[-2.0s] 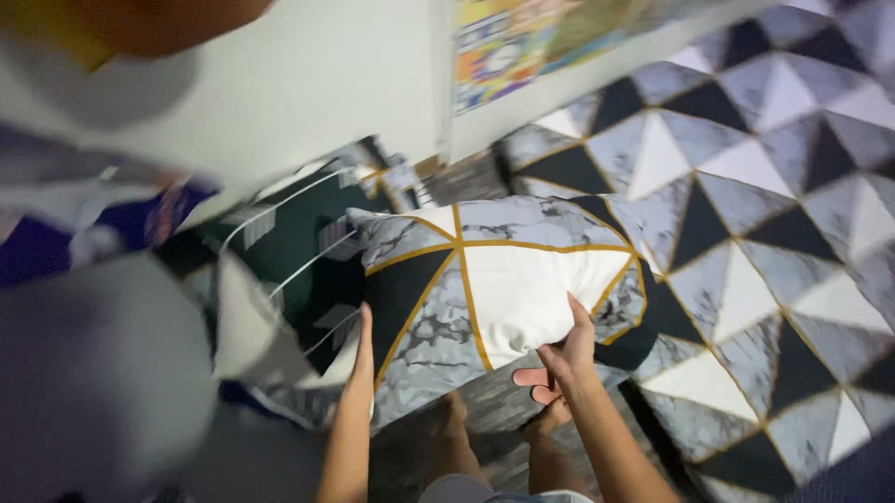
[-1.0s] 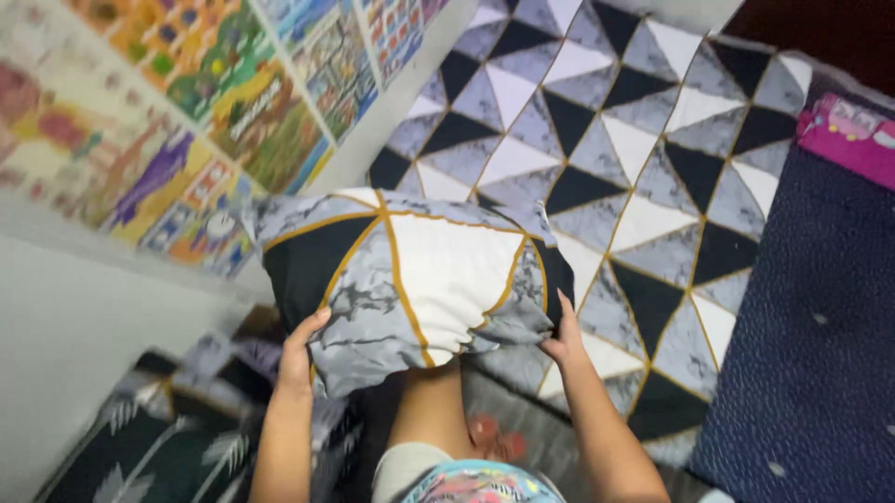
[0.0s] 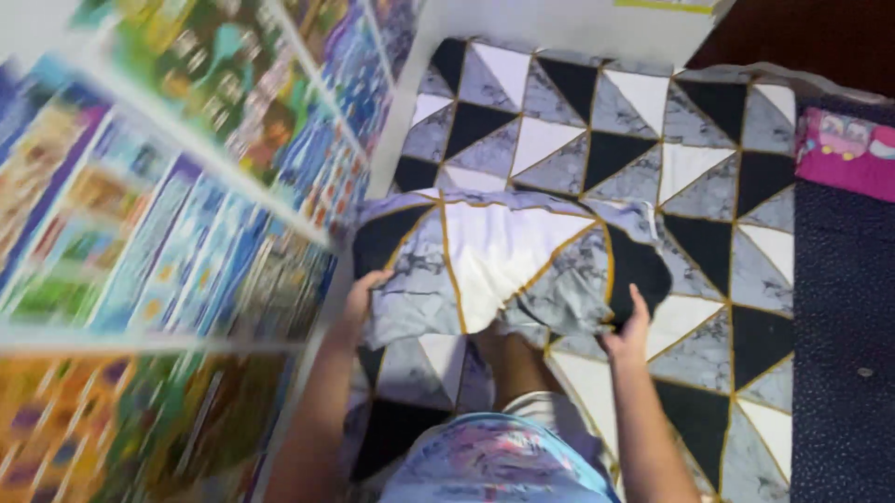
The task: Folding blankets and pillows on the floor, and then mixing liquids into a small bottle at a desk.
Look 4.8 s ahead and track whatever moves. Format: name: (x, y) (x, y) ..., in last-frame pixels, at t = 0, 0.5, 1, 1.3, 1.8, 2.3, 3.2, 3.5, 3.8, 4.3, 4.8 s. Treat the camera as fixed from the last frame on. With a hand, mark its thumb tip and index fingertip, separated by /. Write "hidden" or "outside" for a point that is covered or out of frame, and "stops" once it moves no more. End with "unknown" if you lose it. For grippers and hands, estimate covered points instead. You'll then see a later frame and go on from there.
marble triangle-patterned pillow: (506, 268) (515, 125) (519, 76) (521, 46) (501, 20) stops
left hand: (386, 276)/(402, 282) (397, 175)/(362, 175) (445, 119)/(459, 126) (452, 109)/(454, 109) (457, 95)/(448, 96) (503, 112)/(503, 115) (589, 409)/(572, 418) outside outside outside outside
right hand: (628, 286)/(607, 277) (600, 144)/(582, 140) (596, 90)/(580, 91) (601, 62)/(582, 70) (532, 111)/(525, 120) (545, 100)/(539, 98) (513, 480)/(513, 473) outside outside outside outside

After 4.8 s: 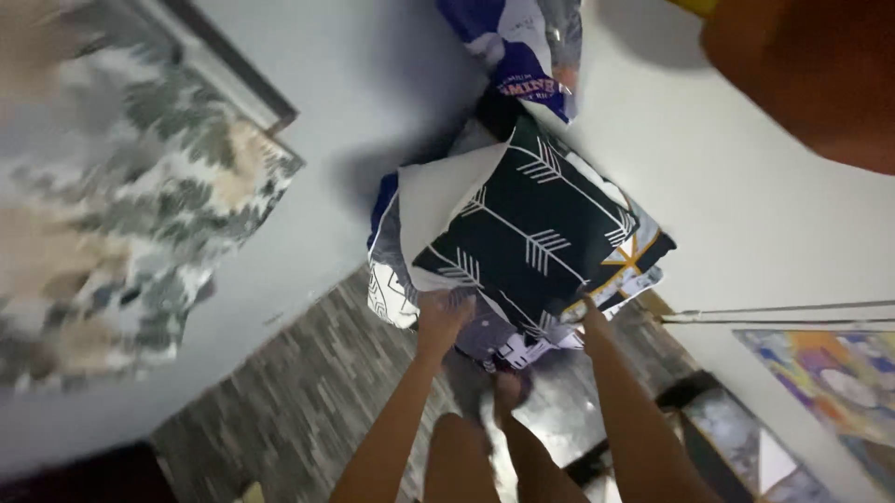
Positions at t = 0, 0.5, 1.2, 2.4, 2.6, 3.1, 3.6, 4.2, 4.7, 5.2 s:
dark green cushion with white arrows: (529, 226) (533, 246) outside outside outside outside outside outside outside outside
left hand: (469, 302)/(460, 303) (475, 269)/(440, 243) (457, 469)/(470, 454) outside outside outside outside outside outside outside
right hand: (584, 296)/(577, 305) (582, 300)/(566, 311) outside outside outside outside outside outside outside outside

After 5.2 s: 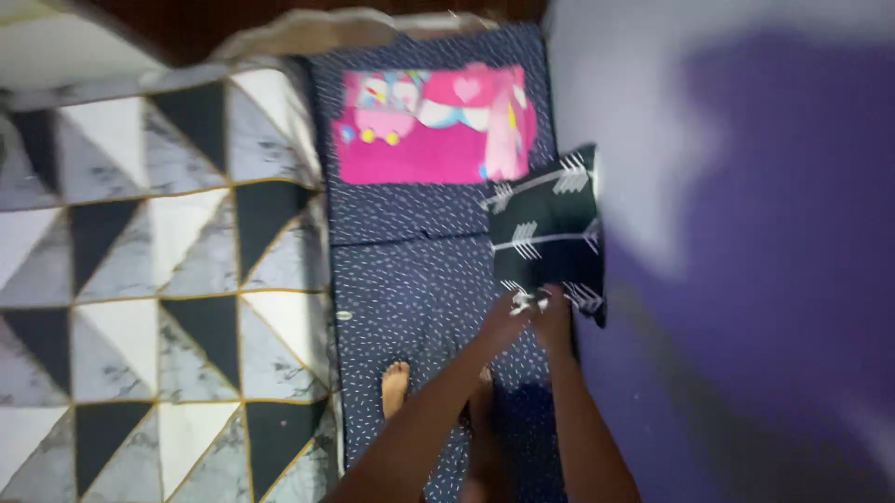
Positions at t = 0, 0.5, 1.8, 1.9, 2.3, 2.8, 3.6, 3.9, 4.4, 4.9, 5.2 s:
dark green cushion with white arrows: (548, 235) (577, 323) stops
left hand: (532, 310)/(514, 290) (360, 441)/(340, 418) outside outside outside outside outside outside outside outside outside
right hand: (532, 303)/(545, 287) (384, 413)/(374, 402) outside outside outside outside outside outside outside outside outside

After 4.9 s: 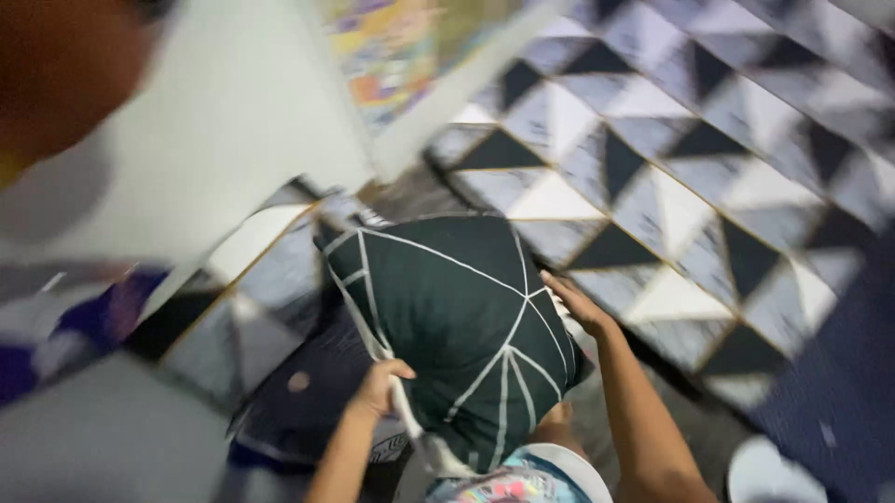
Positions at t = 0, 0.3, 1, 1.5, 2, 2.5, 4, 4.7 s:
dark green cushion with white geometric lines and cream back: (454, 333) (535, 377) (710, 447) outside outside outside outside hidden
left hand: (407, 369)/(414, 364) (461, 361)/(466, 365) (655, 334)/(647, 370) (865, 372)/(839, 389) outside outside outside (739, 434)/(720, 432)
right hand: (539, 280)/(545, 278) (656, 397)/(638, 398) outside outside outside outside outside (794, 382)/(775, 373)

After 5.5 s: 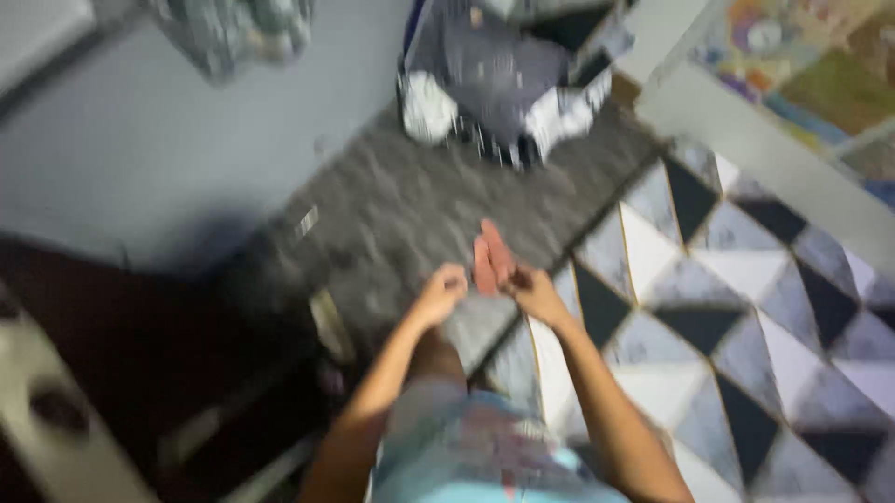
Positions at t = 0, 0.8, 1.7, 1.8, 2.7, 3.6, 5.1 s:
gray pillow with white swirl pattern: (489, 67) (489, 67) (494, 80) (482, 58) (497, 84) (509, 106) (515, 403)
left hand: (465, 290)/(462, 282) (406, 131)/(407, 129) (399, 105)/(398, 123) (375, 120)/(380, 131) (471, 65)/(461, 74) (531, 79)/(524, 86) (593, 487)/(574, 472)
right hand: (501, 287)/(502, 282) (441, 122)/(438, 120) (410, 65)/(423, 54) (418, 62)/(425, 51) (546, 119)/(548, 119) (464, 161)/(487, 156) (416, 451)/(429, 500)

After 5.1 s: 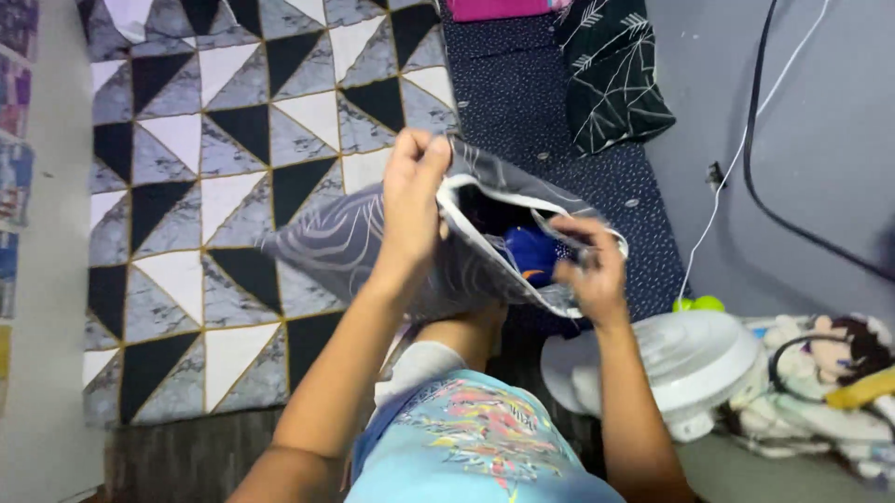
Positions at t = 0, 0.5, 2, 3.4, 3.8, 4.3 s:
gray pillow with white swirl pattern: (447, 238) (498, 89) outside outside outside (576, 23)
left hand: (443, 146)/(447, 164) outside outside (448, 24)/(434, 57) (457, 7)/(473, 22) (489, 4)/(472, 40)
right hand: (541, 263)/(553, 226) (520, 154)/(529, 112) outside outside outside outside/(681, 19)

